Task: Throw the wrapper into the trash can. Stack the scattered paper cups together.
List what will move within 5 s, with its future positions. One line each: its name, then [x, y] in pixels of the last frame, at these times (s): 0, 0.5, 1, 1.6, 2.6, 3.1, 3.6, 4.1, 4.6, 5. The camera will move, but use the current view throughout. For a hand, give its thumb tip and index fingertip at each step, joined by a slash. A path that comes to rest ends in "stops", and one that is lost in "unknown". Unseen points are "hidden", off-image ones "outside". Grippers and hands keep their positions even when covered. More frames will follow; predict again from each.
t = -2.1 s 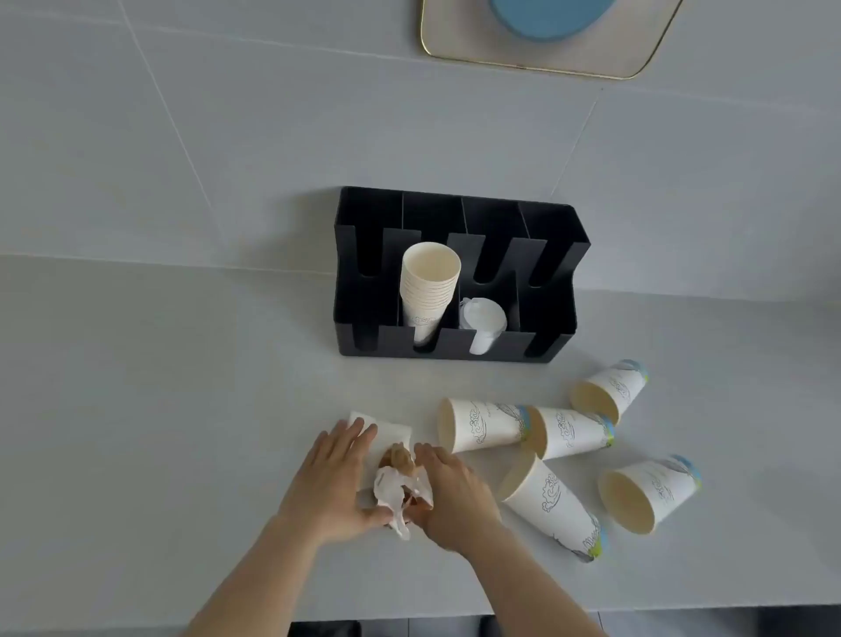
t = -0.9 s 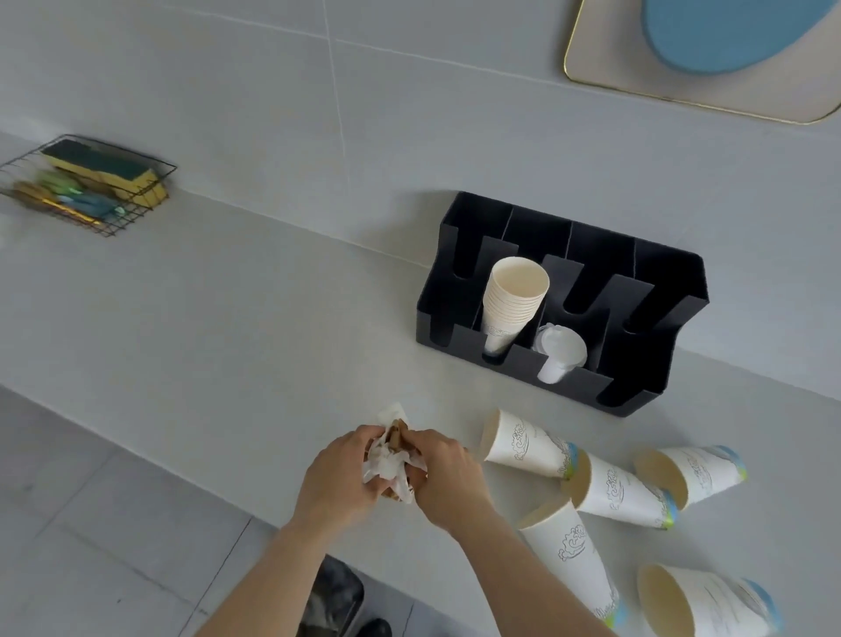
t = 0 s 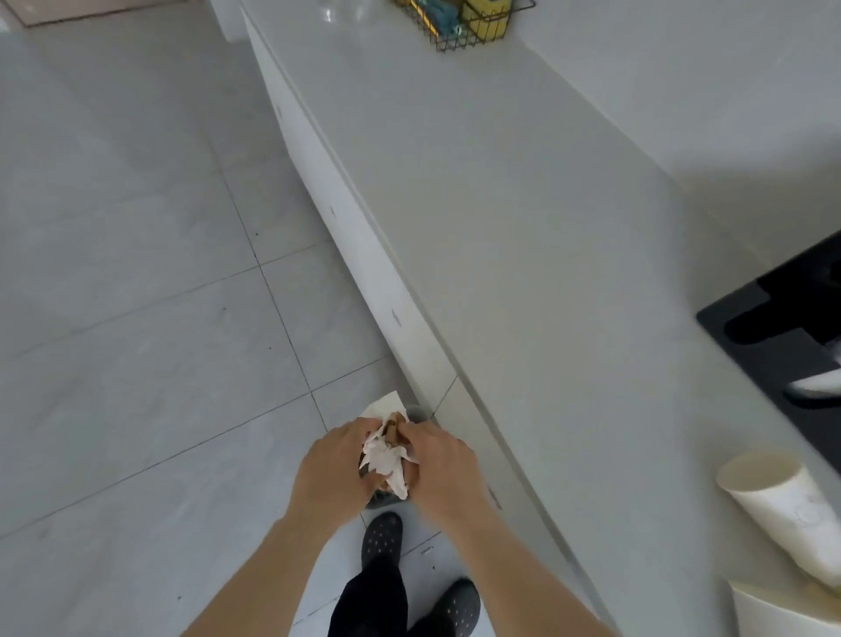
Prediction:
white printed paper cup: [786, 512] [786, 512] [786, 512] [786, 512] [786, 512] [786, 512] [786, 512] [810, 500] [817, 465] [821, 479]
left hand: [386, 468]/[381, 426] [384, 476]/[382, 448] [381, 480]/[370, 447] [366, 439]/[352, 396] [612, 352]/[618, 277] outside outside [807, 515]/outside outside outside
right hand: [397, 453]/[396, 431] [386, 471]/[390, 442] [399, 468]/[405, 443] [384, 438]/[399, 397] [664, 386]/[720, 344] outside outside outside outside outside

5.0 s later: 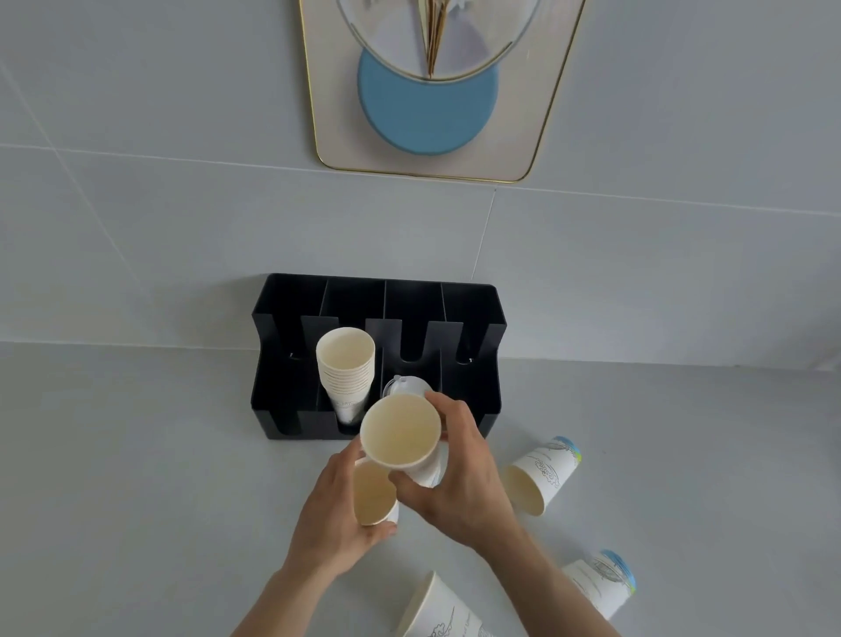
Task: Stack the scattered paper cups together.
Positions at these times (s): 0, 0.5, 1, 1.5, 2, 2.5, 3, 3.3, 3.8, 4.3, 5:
white printed paper cup: [374, 495] [368, 512] [379, 502] [381, 505] [378, 514] [382, 516] [460, 530] [482, 542] [478, 548] [470, 544] [469, 542]
white printed paper cup: [405, 440] [383, 480] [380, 485] [383, 492] [379, 503] hidden hidden hidden hidden hidden hidden
white printed paper cup: [438, 612] [438, 612] [438, 612] [456, 500] [399, 474] [392, 494] [468, 513] [492, 526] [489, 530] [477, 535] hidden
white printed paper cup: [598, 586] [598, 586] [598, 586] [598, 586] [598, 586] [598, 586] [598, 586] [577, 617] [554, 581] [523, 486] [486, 523]
left hand: [401, 526]/[365, 439] [401, 531]/[353, 428] [396, 522]/[368, 445] [400, 530]/[373, 451] [407, 533]/[371, 451] [413, 535]/[379, 453] [481, 559]/[461, 469] [508, 573]/[485, 481] [508, 581]/[479, 485] [502, 574]/[468, 476] [507, 574]/[470, 477]
right hand: [386, 479]/[424, 394] [369, 514]/[399, 437] [407, 595]/[440, 482] [438, 516]/[473, 441] [390, 510]/[416, 432] [395, 508]/[410, 455] [598, 582]/[546, 521] outside/[560, 580] [561, 616]/[556, 542] [514, 535]/[536, 459] [501, 539]/[503, 487]

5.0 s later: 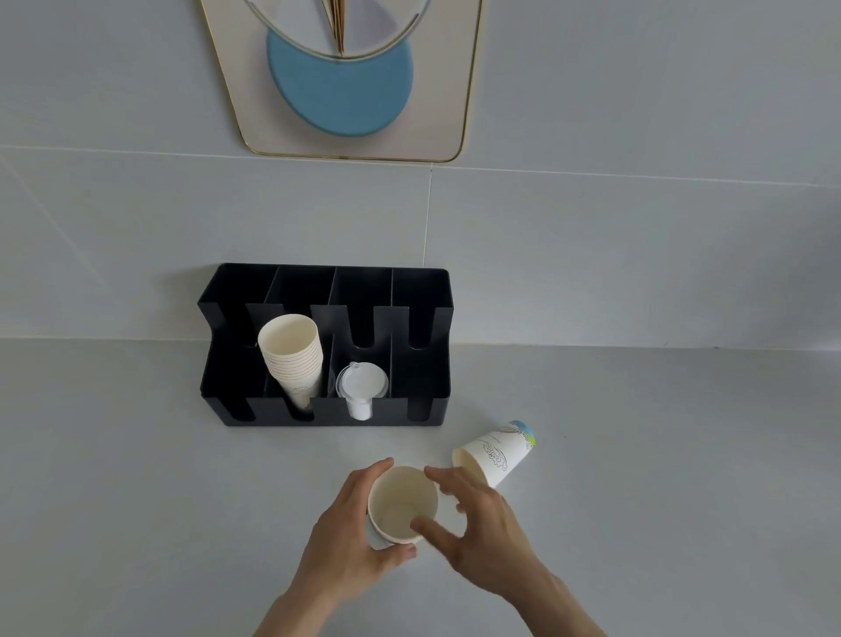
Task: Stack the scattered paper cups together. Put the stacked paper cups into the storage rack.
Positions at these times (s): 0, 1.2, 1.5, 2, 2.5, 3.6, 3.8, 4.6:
white printed paper cup: [392, 524] [406, 519] [407, 522] [409, 533] [409, 530] [255, 302] [262, 317] [277, 347]
white printed paper cup: [402, 504] [416, 505] [417, 513] hidden hidden hidden hidden hidden
white printed paper cup: [494, 456] [463, 423] [434, 442] [405, 499] [405, 498] [267, 254] [274, 280] [289, 327]
left hand: [421, 554]/[391, 460] [431, 546]/[391, 461] [432, 545]/[394, 465] [421, 552]/[374, 463] [375, 500]/[370, 487] [215, 229]/[218, 234] [227, 261]/[229, 264] [252, 312]/[251, 310]
right hand: [412, 520]/[425, 469] [451, 458]/[482, 401] [427, 483]/[451, 412] [415, 524]/[430, 455] [435, 490]/[424, 475] [293, 241]/[288, 237] [300, 270]/[289, 265] [312, 318]/[302, 310]

